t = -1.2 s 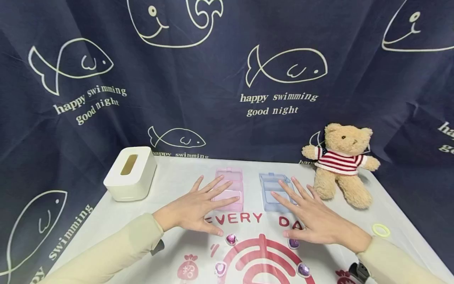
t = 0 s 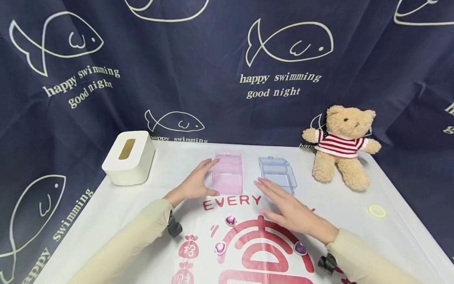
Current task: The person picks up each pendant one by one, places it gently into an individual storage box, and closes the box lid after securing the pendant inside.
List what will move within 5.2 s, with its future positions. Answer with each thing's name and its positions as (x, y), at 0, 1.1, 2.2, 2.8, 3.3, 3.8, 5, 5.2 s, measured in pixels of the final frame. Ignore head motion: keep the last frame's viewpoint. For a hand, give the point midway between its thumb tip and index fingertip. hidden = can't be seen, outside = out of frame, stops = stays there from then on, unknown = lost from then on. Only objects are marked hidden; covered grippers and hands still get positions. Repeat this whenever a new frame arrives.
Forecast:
pink heart pendant: (231, 221) (229, 218) (226, 198) (224, 174) (221, 171) (221, 178) stops
right hand: (263, 198) (233, 221) (230, 202) (229, 177) (225, 175) (226, 180) (225, 219) (222, 242)

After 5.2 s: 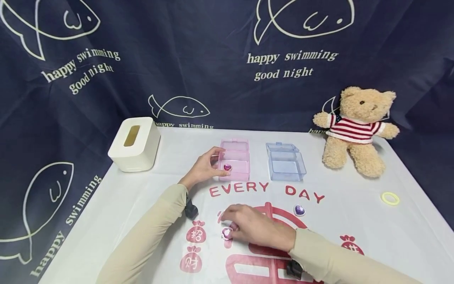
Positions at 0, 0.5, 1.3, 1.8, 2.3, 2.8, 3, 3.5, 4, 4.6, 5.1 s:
pink heart pendant: (227, 234) (227, 232) (236, 177) (237, 161) (237, 164) (237, 167) stops
left hand: (231, 163) (231, 163) (231, 162) (231, 162) (230, 162) (231, 162) (231, 162) (231, 161) (269, 152) (284, 162) (284, 162)
right hand: (229, 230) (229, 236) (238, 180) (240, 163) (241, 167) (243, 169) (243, 168) (249, 162) (298, 183) (303, 211) (304, 213)

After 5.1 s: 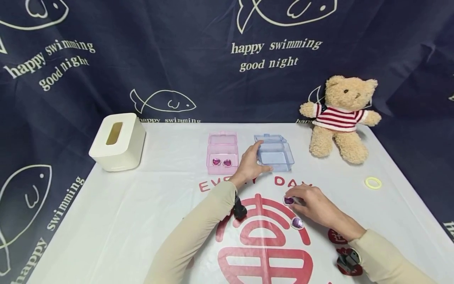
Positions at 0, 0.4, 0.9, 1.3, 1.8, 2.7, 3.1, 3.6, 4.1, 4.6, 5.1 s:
purple heart pendant: (289, 200) (291, 182) (286, 153) (278, 148) (270, 150) (267, 157) stops
right hand: (292, 203) (296, 184) (291, 155) (282, 149) (275, 152) (273, 159) (278, 157) (283, 187) (293, 223) (297, 227) (295, 221)

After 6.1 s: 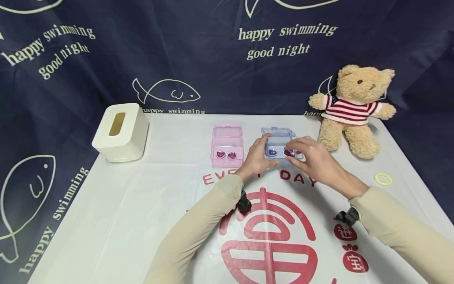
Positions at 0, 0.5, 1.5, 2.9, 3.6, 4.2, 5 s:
purple heart pendant: (289, 152) (287, 143) (284, 152) stops
left hand: (280, 148) (280, 149) (280, 149) (278, 149) (278, 150) (280, 145) (270, 132)
right hand: (291, 154) (288, 145) (288, 154) (301, 114) (299, 132) (297, 148) (292, 127)

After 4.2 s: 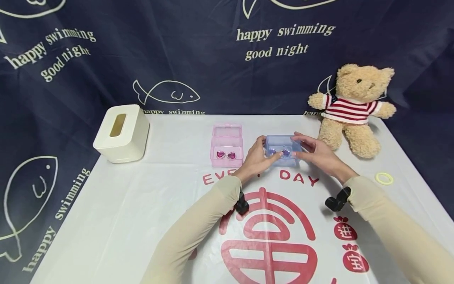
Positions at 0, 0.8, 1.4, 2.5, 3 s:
left hand: (279, 145) (268, 132) (220, 145) stops
right hand: (297, 148) (290, 127) (245, 126) (240, 115) (237, 125)

